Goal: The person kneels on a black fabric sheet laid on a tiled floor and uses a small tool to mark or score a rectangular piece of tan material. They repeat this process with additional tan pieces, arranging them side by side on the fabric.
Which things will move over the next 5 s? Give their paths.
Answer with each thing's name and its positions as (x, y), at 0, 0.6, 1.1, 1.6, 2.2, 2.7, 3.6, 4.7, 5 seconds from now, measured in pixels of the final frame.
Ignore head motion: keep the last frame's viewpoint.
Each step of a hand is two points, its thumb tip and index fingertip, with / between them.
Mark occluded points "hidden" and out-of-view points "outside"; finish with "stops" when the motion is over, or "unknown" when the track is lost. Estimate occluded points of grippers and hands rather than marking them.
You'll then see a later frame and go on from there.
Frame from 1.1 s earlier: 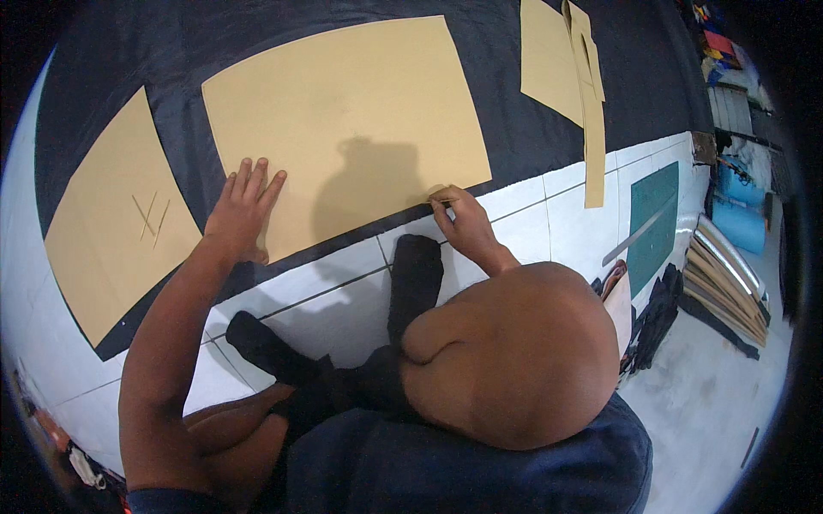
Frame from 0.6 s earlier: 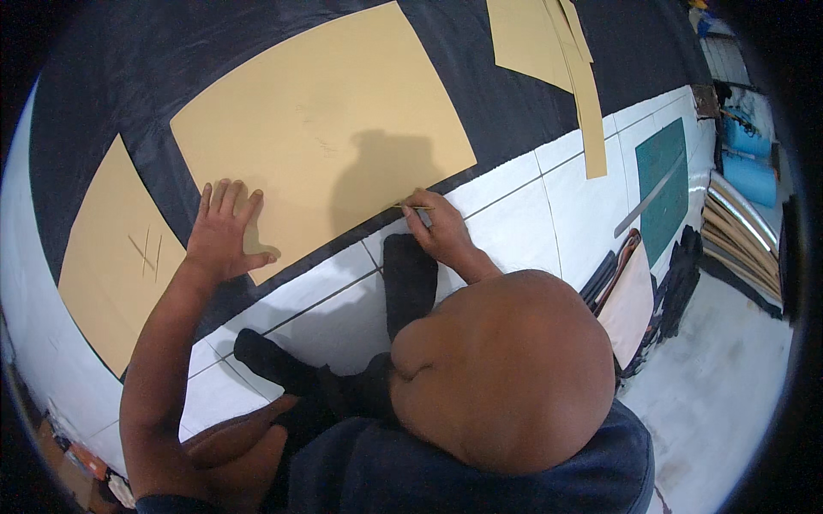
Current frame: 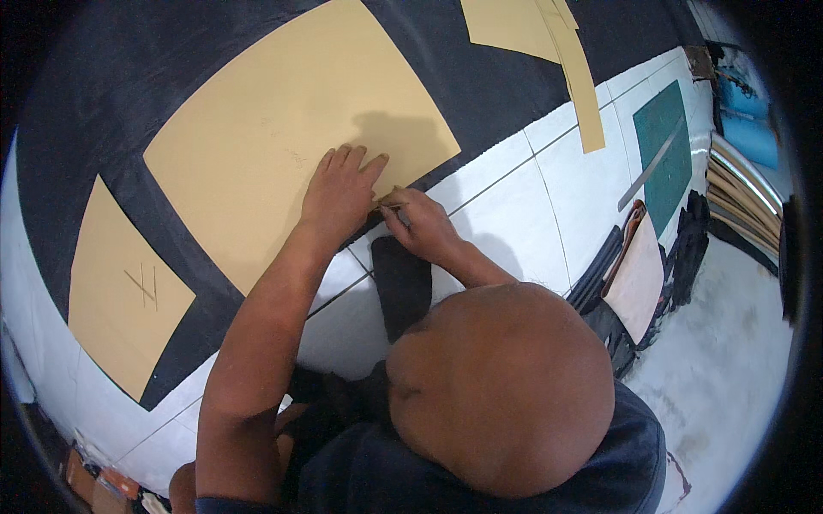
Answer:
small thin marking tool: (390, 207) (388, 202) (456, 160) (469, 156) hidden hidden hidden (433, 152) (432, 148)
left hand: (368, 192)/(381, 153) (371, 191)/(401, 157) (398, 171)/(422, 154) (400, 174)/(431, 159) (397, 172)/(432, 159) (375, 193)/(434, 158) (371, 198)/(420, 152) (260, 294)/(273, 234) (259, 289)/(275, 233)
right hand: (385, 213)/(387, 205) (392, 210)/(393, 199) (454, 164)/(458, 160) (464, 158)/(467, 153) (426, 187)/(429, 179) (414, 198)/(414, 186) (390, 210)/(380, 202) (430, 155)/(432, 137) (431, 152)/(434, 136)

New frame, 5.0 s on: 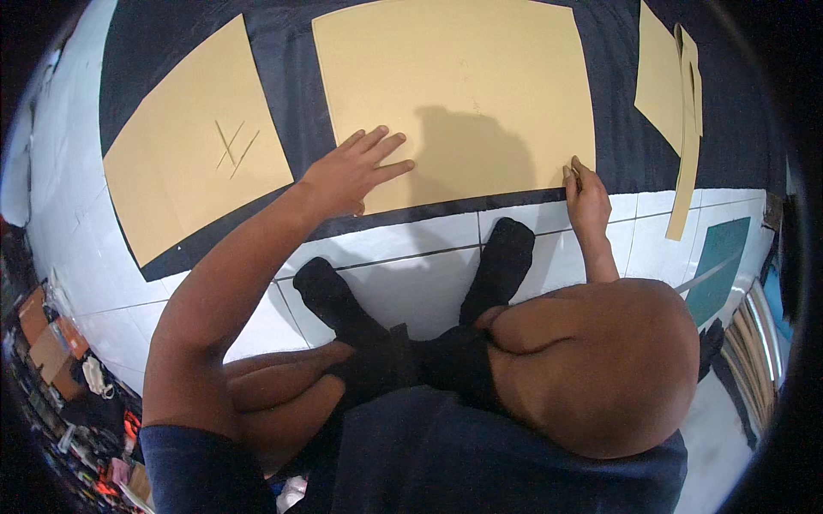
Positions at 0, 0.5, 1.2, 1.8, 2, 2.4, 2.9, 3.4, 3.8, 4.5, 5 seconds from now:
large tan rectangular pattern sheet: (460, 103) (456, 96) (462, 95) (462, 95) (462, 95) (454, 101) (480, 95) (511, 28) outside (500, 10) outside
small thin marking tool: (575, 171) (505, 183) (371, 213) (396, 213) (452, 200) (579, 140) (624, 123) (665, 134) (649, 127) (547, 71) (476, 38)
left hand: (362, 206)/(415, 162) (363, 208)/(422, 160) (366, 204)/(424, 162) (363, 205)/(422, 161) (365, 202)/(420, 162) (382, 132)/(357, 93) (362, 70)/(359, 59) unknown
right hand: (573, 173)/(580, 162) (486, 174)/(485, 167) (381, 221)/(372, 212) (404, 219)/(399, 209) (450, 204)/(446, 193) (581, 145)/(585, 139) (592, 125)/(612, 124) (638, 125)/(651, 129) (625, 127)/(639, 126) (530, 98)/(540, 78) (470, 47)/(474, 19)

